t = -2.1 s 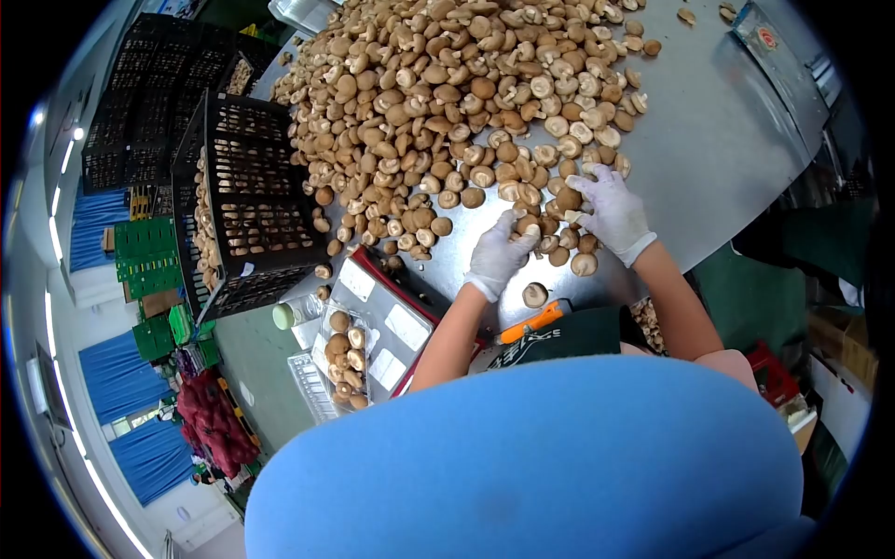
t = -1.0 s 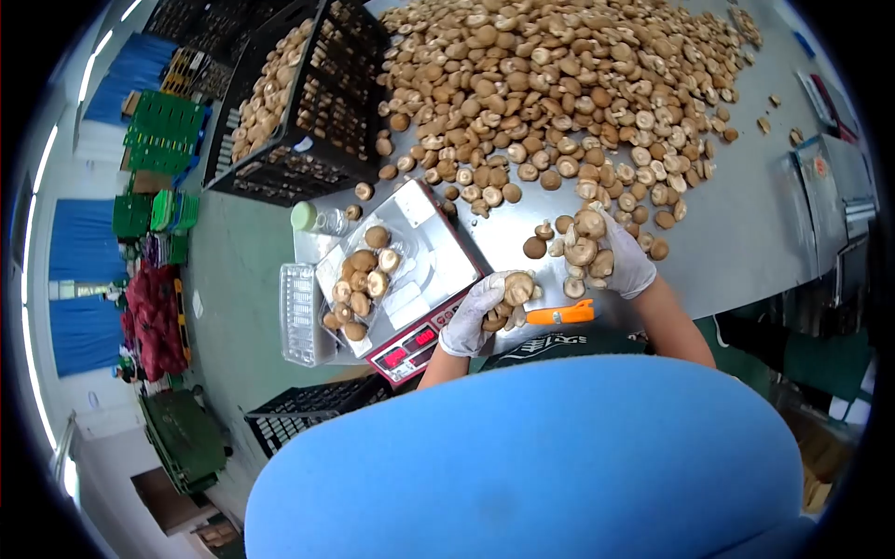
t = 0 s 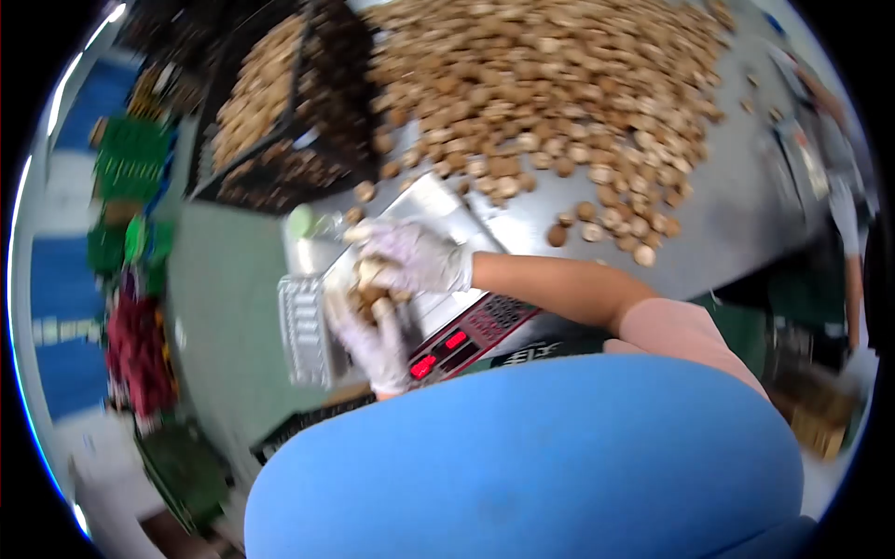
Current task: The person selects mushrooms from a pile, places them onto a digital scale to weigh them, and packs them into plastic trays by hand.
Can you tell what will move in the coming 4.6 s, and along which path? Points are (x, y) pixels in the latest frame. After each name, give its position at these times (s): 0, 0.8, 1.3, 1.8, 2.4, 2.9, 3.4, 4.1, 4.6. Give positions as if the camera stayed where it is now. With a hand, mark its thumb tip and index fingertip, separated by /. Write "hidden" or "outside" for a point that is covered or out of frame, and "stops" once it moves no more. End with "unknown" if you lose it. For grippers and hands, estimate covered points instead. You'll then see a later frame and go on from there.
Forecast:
handful of brown mushrooms: hidden (673, 231) (664, 202) (668, 217) (659, 208) (613, 192) (636, 214) (627, 223) (636, 190)
handful of brown mushrooms: hidden hidden hidden (612, 187) (592, 218) (596, 258) (592, 218) (602, 228) (578, 239)
left hand: (389, 296)/(352, 277) (608, 304)/(603, 282) (616, 277)/(619, 267) (611, 196)/(620, 176) (580, 197)/(594, 200) (609, 264)/(601, 247) (596, 215)/(600, 198) (589, 215)/(604, 211) (579, 249)/(577, 225)
right hand: (370, 281)/(360, 260) (673, 237)/(672, 229) (662, 203)/(660, 192) (675, 202)/(663, 200) (656, 194)/(645, 198) (611, 194)/(609, 183) (640, 194)/(621, 198) (625, 220)/(615, 213) (624, 203)/(622, 181)

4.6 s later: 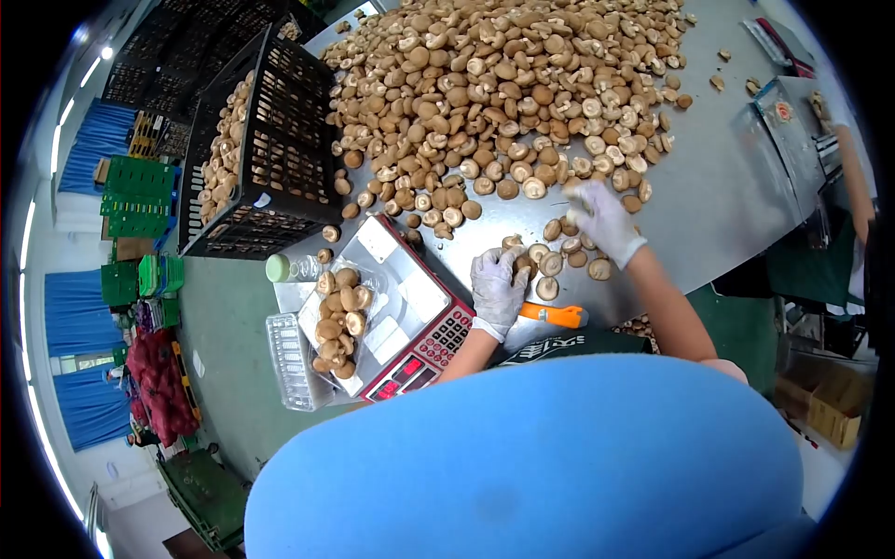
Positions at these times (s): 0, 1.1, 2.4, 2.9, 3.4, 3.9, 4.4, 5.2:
handful of brown mushrooms: (578, 204) (656, 214) (682, 211) (663, 209) (677, 209) (686, 234) (684, 227) (378, 274)
handful of brown mushrooms: hidden hidden hidden hidden hidden (622, 198) (620, 210) (331, 383)
left hand: (523, 272)/(517, 248) (565, 300)/(548, 234) (568, 281)/(557, 228) (585, 275)/(567, 215) (592, 272)/(569, 211) (623, 211)/(639, 197) (616, 213)/(624, 197) (344, 379)/(327, 365)
right hand: (565, 219)/(562, 196) (650, 206)/(647, 206) (689, 194)/(674, 188) (657, 205)/(654, 199) (677, 194)/(672, 189) (686, 217)/(679, 213) (681, 212)/(673, 211) (377, 283)/(365, 275)

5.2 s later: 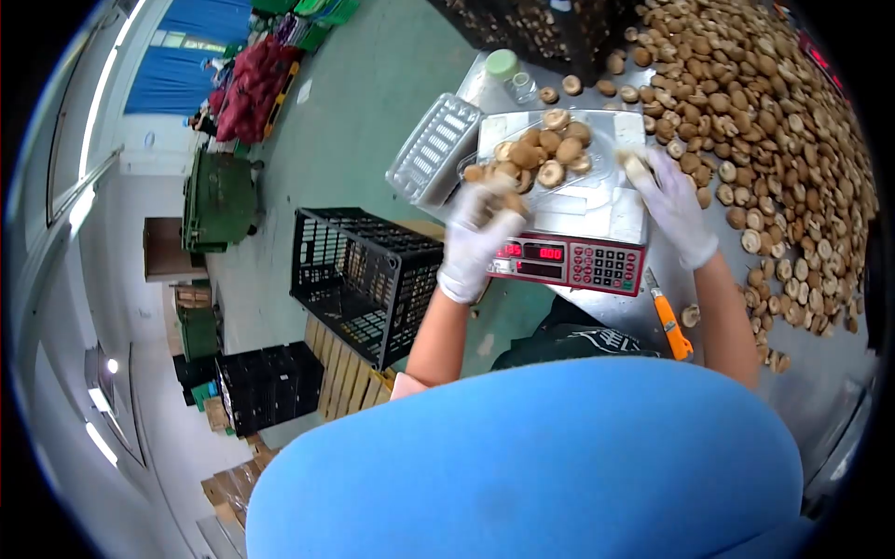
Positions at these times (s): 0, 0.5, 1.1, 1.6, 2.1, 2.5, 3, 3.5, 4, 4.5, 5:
handful of brown mushrooms: (639, 170) (558, 117) hidden hidden hidden hidden hidden hidden hidden hidden hidden
handful of brown mushrooms: (501, 207) (517, 159) hidden hidden hidden hidden hidden hidden hidden hidden hidden
few brown mushrooms: hidden hidden hidden hidden hidden hidden hidden (604, 78) (593, 79) (612, 105) (592, 82)
left hand: (519, 216)/(514, 188) (548, 185)/(555, 153) (541, 191)/(504, 134) (419, 192)/(378, 171) (442, 191)/(410, 168) (526, 179)/(504, 136) (550, 175)/(539, 133) (447, 149)/(418, 122) (452, 158)/(427, 134) (454, 156)/(431, 128) (460, 157)/(432, 130)
right hand: (633, 176)/(625, 157) (558, 115)/(552, 93) (595, 151)/(590, 109) (602, 165)/(610, 121) (586, 130)/(592, 121) (554, 148)/(552, 121) (569, 162)/(566, 122) (609, 81)/(606, 71) (592, 67)/(588, 85) (607, 103)/(596, 95) (591, 93)/(586, 81)

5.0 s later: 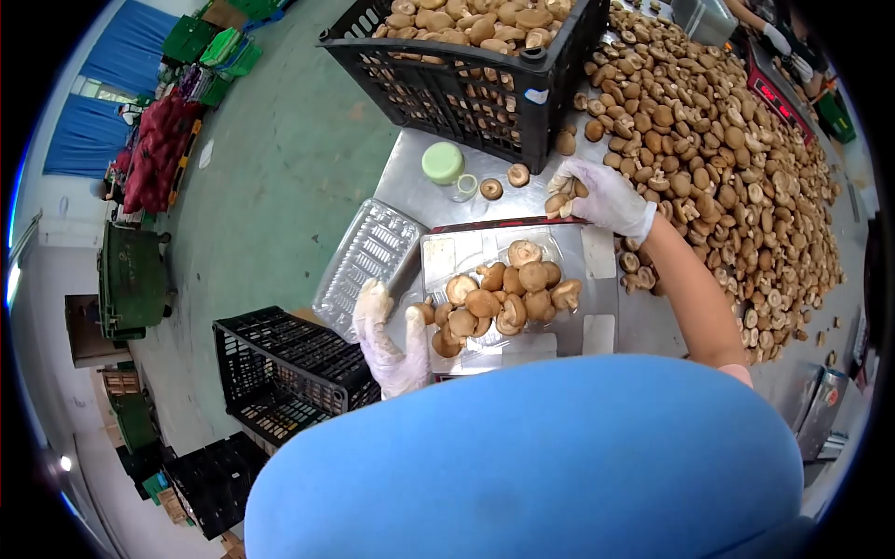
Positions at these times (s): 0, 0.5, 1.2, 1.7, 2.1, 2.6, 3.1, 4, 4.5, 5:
clear plastic tray of mushrooms: (499, 299) (499, 299) (499, 299) (499, 299) (499, 299) (494, 293) (559, 323) (735, 441) (742, 437) (742, 437)
few brown mushrooms: (565, 197) (540, 289) (444, 337) hidden hidden hidden hidden hidden hidden hidden
left hand: (415, 316)/(379, 289) (522, 321)/(494, 281) (417, 350)/(382, 332) (433, 343)/(408, 328) (398, 345)/(372, 327) (401, 328)/(396, 307) (477, 342)/(466, 306) (729, 428)/(739, 395) (695, 342)/(702, 304) (386, 295)/(375, 283)
right hand: (562, 210)/(558, 197) (541, 304)/(523, 279) (445, 329)/(417, 299) (470, 286)/(458, 253) (605, 261)/(600, 236) (583, 253)/(577, 237) (636, 301)/(634, 296) (750, 460)/(749, 458) (767, 463)/(761, 449) (692, 428)/(703, 419)

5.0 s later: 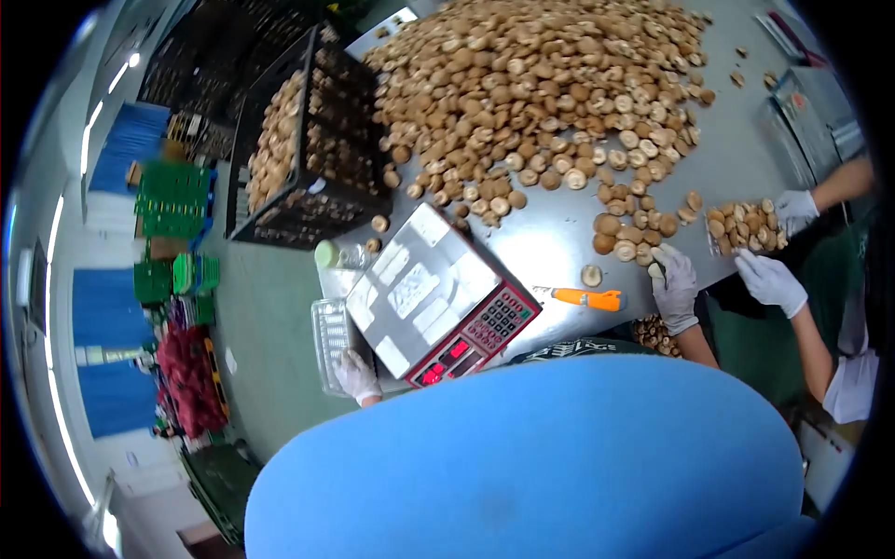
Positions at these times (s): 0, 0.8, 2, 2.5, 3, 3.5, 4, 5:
empty clear plastic tray: (333, 345) (334, 335) (414, 285) stops
handful of brown mushrooms: hidden hidden (650, 236) (671, 223) (661, 230) (679, 227) (690, 227) (650, 265)
bunch of brown mushrooms: hidden hidden (620, 235) (603, 228) (604, 223) (568, 250) (594, 236) (628, 269)
left hand: (353, 352)/(343, 350) (356, 360)/(346, 355) (627, 261)/(626, 218) (606, 246)/(595, 195) (609, 239)/(601, 201) (577, 248)/(577, 236) (601, 222)/(600, 216) (644, 286)/(639, 252)
right hand: (658, 268)/(660, 252) (655, 254)/(663, 233) (654, 239)/(650, 223) (670, 220)/(656, 214) (665, 203)/(644, 211) (678, 205)/(660, 205) (685, 203)/(673, 208) (643, 267)/(634, 270)

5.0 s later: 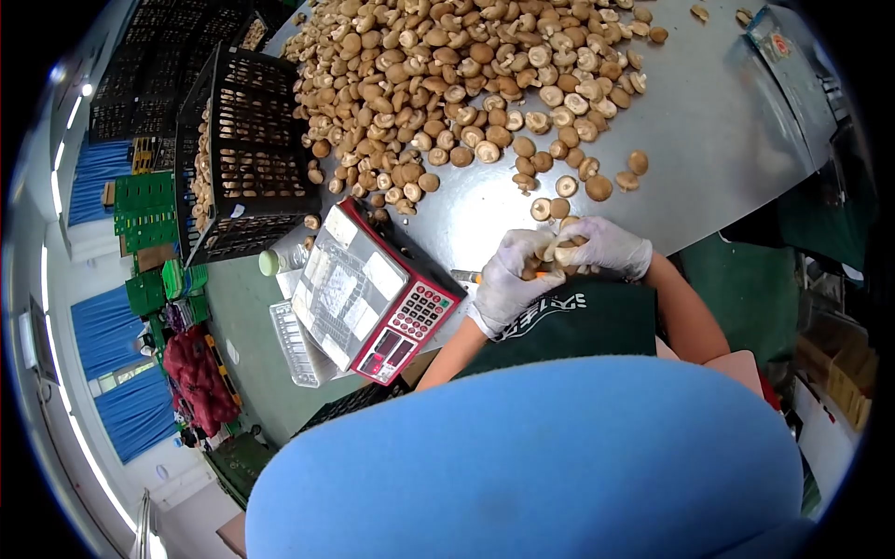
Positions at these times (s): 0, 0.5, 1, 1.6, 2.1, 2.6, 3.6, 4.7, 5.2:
handful of brown mushrooms: (568, 252) (638, 165) (650, 193) (707, 222) (598, 144) (689, 206) (652, 208) (635, 209) (628, 212)
bunch of brown mushrooms: (534, 261) (553, 223) (629, 223) hidden hidden hidden hidden hidden hidden
few brown mushrooms: hidden hidden hidden hidden hidden hidden hidden (520, 165) (493, 180)
left hand: (557, 278)/(547, 242) (565, 253)/(528, 197) (634, 258)/(619, 179) (576, 284)/(589, 283) (568, 290)/(577, 296) (636, 259)/(654, 233) (603, 151)/(593, 126) (527, 174)/(529, 157) (485, 168)/(498, 150)
right hand: (556, 257)/(552, 256) (632, 145)/(626, 143) (644, 198)/(641, 189) (705, 222)/(703, 204) (590, 148)/(588, 127) (692, 193)/(683, 174) (649, 195)/(641, 179) (631, 199)/(622, 186) (623, 203)/(614, 189)

